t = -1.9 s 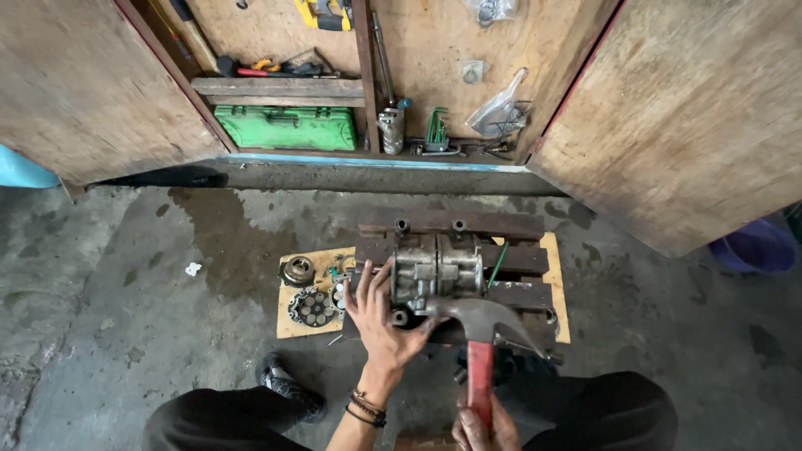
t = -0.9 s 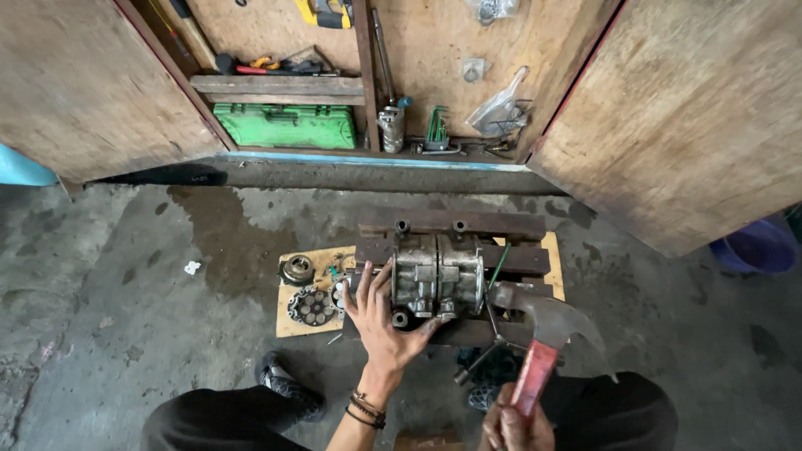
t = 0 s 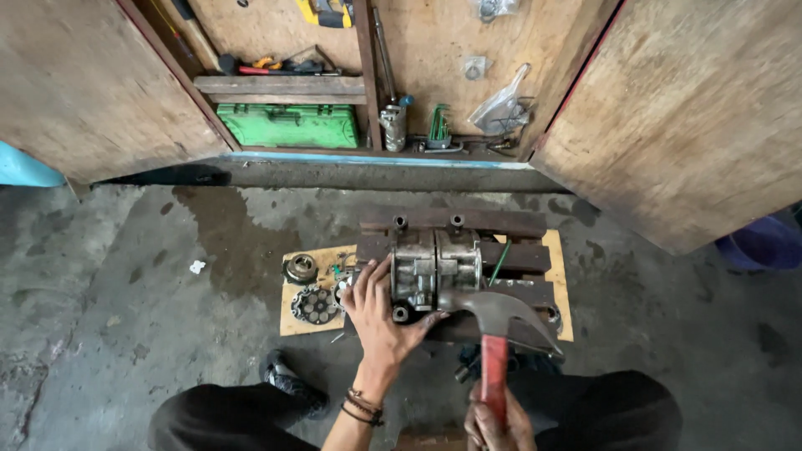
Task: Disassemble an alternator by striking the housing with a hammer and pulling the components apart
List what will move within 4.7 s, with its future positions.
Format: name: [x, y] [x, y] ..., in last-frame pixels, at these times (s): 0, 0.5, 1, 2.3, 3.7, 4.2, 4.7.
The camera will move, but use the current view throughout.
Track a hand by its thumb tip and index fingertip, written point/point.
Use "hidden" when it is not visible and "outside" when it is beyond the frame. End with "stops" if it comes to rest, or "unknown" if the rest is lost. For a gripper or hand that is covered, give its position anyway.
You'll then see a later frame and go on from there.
claw hammer with red and black handle: [494, 373] [476, 378] [484, 381] [479, 365] [507, 274] [501, 274] [499, 275]
left hand: [449, 310]/[400, 268] [427, 325]/[391, 249] [414, 308]/[388, 250] [412, 310]/[388, 253] [413, 249]/[385, 230] [401, 267]/[387, 240] [415, 281]/[398, 239]
right hand: [478, 409]/[473, 398] [458, 409]/[452, 400] [467, 410]/[458, 397] [461, 397]/[456, 384] [484, 255]/[495, 265] [465, 263]/[486, 263] [461, 267]/[482, 264]

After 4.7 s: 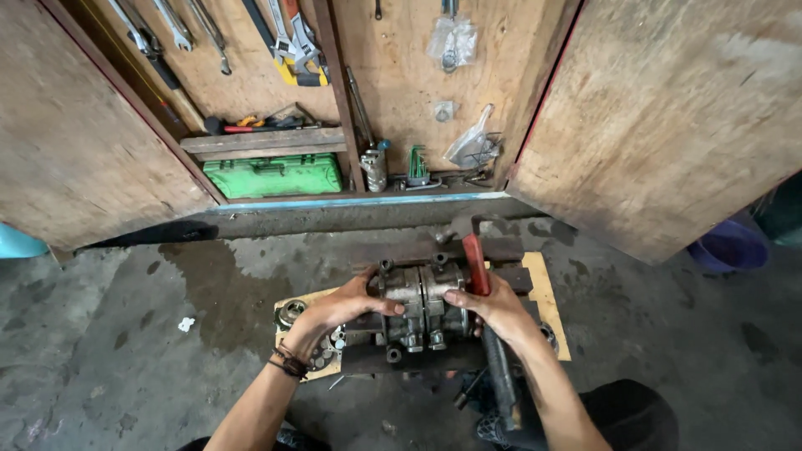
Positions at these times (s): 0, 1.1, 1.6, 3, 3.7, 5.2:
claw hammer with red and black handle: [482, 298] [475, 292] [476, 282] [500, 297] [474, 358] [511, 345]
metal alternator housing: [422, 307] [422, 304] [419, 288] [431, 294] [427, 300] [433, 295]
left hand: [404, 312]/[385, 275] [408, 331]/[382, 262] [395, 330]/[379, 262] [403, 346]/[385, 265] [403, 338]/[382, 259] [404, 337]/[385, 258]
right hand: [447, 294]/[466, 289] [440, 307]/[448, 279] [440, 316]/[442, 252] [460, 333]/[465, 276] [471, 359]/[455, 367] [506, 342]/[487, 346]

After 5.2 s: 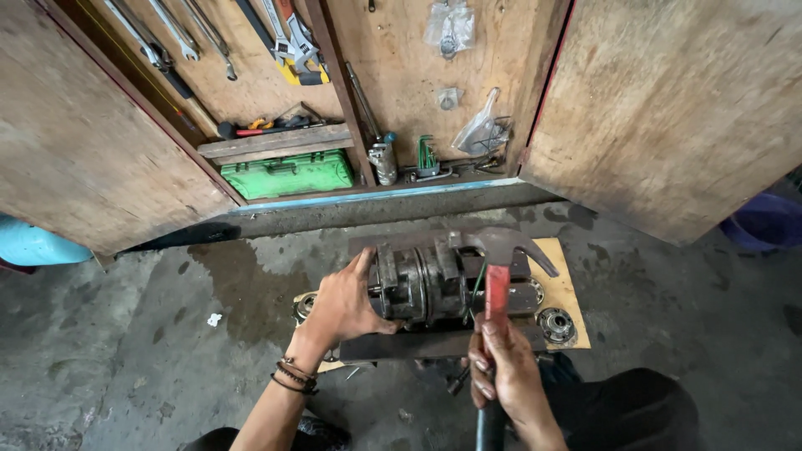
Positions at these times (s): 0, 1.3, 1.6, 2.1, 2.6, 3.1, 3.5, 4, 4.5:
claw hammer with red and black handle: [495, 331] [498, 330] [466, 341] [458, 346] [469, 342] [491, 336] [494, 340] [507, 336] [544, 338]
left hand: [392, 325]/[371, 248] [393, 325]/[370, 251] [392, 325]/[369, 250] [393, 329]/[360, 245] [395, 326]/[366, 249] [397, 324]/[360, 246] [394, 330]/[363, 246] [399, 325]/[363, 247] [402, 347]/[371, 233]
right hand: [489, 328]/[472, 332] [494, 327]/[478, 331] [465, 342]/[447, 350] [448, 351]/[442, 359] [458, 347]/[449, 350] [482, 337]/[473, 340] [500, 339]/[477, 354] [507, 330]/[486, 330] [542, 340]/[522, 337]

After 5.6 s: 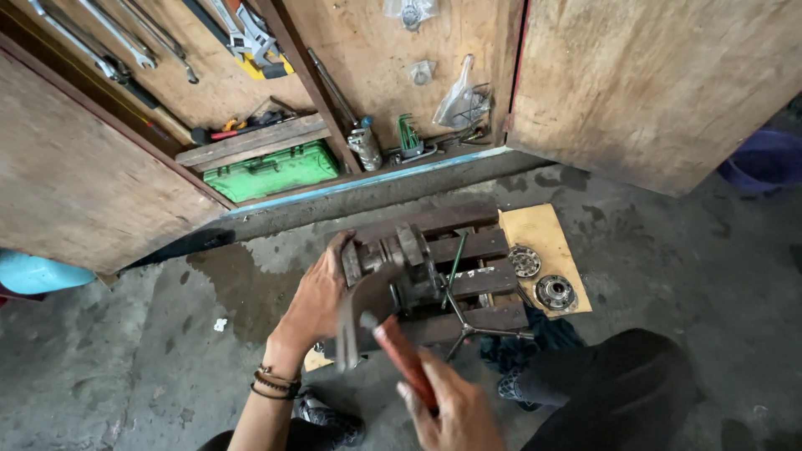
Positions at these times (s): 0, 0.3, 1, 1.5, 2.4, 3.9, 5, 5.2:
claw hammer with red and black handle: [411, 366] [479, 358] [513, 328] [437, 336] [445, 331] [465, 326] [480, 326] [478, 327]
left hand: [362, 290]/[351, 234] [382, 317]/[349, 231] [381, 318]/[343, 226] [385, 318]/[343, 229] [382, 319]/[346, 243] [371, 318]/[345, 253] [366, 335]/[301, 262] [367, 333]/[330, 278]
right hand: [404, 380]/[404, 342] [472, 373]/[461, 349] [520, 317]/[492, 315] [442, 336]/[418, 343] [447, 326]/[423, 332] [467, 325]/[443, 328] [480, 326]/[459, 324] [479, 328]/[457, 326]

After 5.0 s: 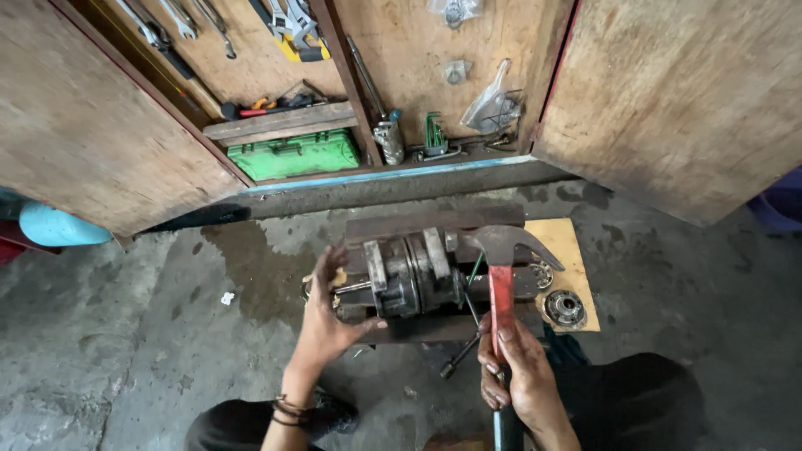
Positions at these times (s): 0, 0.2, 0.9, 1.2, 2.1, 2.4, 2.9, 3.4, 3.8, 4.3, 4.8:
claw hammer with red and black handle: [503, 331] [501, 332] [521, 307] [488, 280] [475, 279] [475, 279] [462, 270] [461, 270] [465, 271] [463, 290] [470, 293]
metal alternator housing: [415, 273] [415, 273] [415, 273] [415, 276] [416, 277] [414, 277] [400, 269] [399, 269] [403, 257] [402, 270] [397, 275]
left hand: [386, 325]/[332, 245] [387, 323]/[358, 264] [368, 273]/[358, 258] [380, 254]/[378, 273] [381, 279]/[383, 271] [379, 277]/[381, 273] [363, 278]/[361, 261] [370, 300]/[366, 271] [371, 296]/[371, 266] [375, 320]/[371, 289] [372, 328]/[364, 297]
right hand: [504, 331]/[480, 327] [502, 333]/[478, 328] [512, 302]/[499, 297] [464, 266]/[475, 271] [455, 269]/[454, 267] [456, 274]/[455, 263] [447, 280]/[444, 258] [431, 289]/[437, 254] [431, 295]/[446, 243] [430, 320]/[442, 262] [440, 313]/[452, 271]

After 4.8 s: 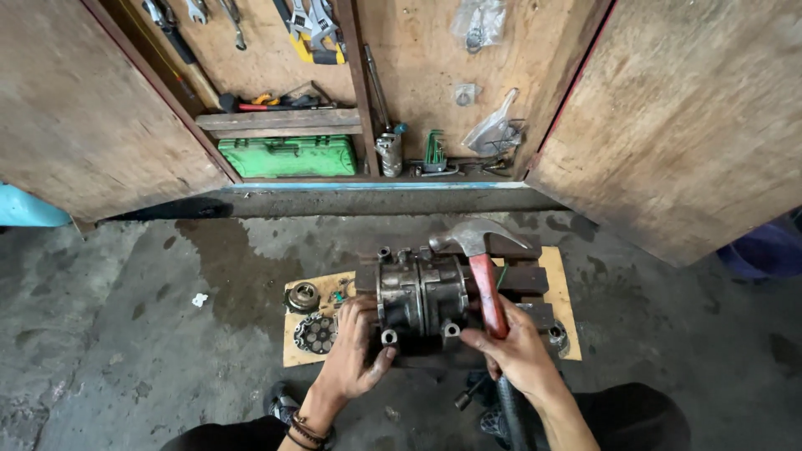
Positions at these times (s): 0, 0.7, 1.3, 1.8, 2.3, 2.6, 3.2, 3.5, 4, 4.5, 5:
claw hammer with red and black handle: [494, 321] [454, 371] [457, 372] [448, 375] [460, 375] [452, 378] [455, 376] [456, 376] [455, 374] [445, 358] [443, 357]
left hand: [393, 351]/[386, 317] [417, 353]/[366, 261] [413, 353]/[370, 263] [414, 351]/[369, 263] [410, 353]/[366, 264] [412, 355]/[366, 267] [412, 358]/[366, 271] stops
right hand: [464, 339]/[473, 296] [450, 381]/[440, 385] [449, 397]/[441, 393] [439, 399]/[433, 398] [451, 398]/[444, 395] [444, 402]/[437, 396] [448, 403]/[441, 399] [444, 401]/[436, 391] [443, 399]/[438, 397] [430, 370]/[424, 370] [431, 365]/[424, 370]

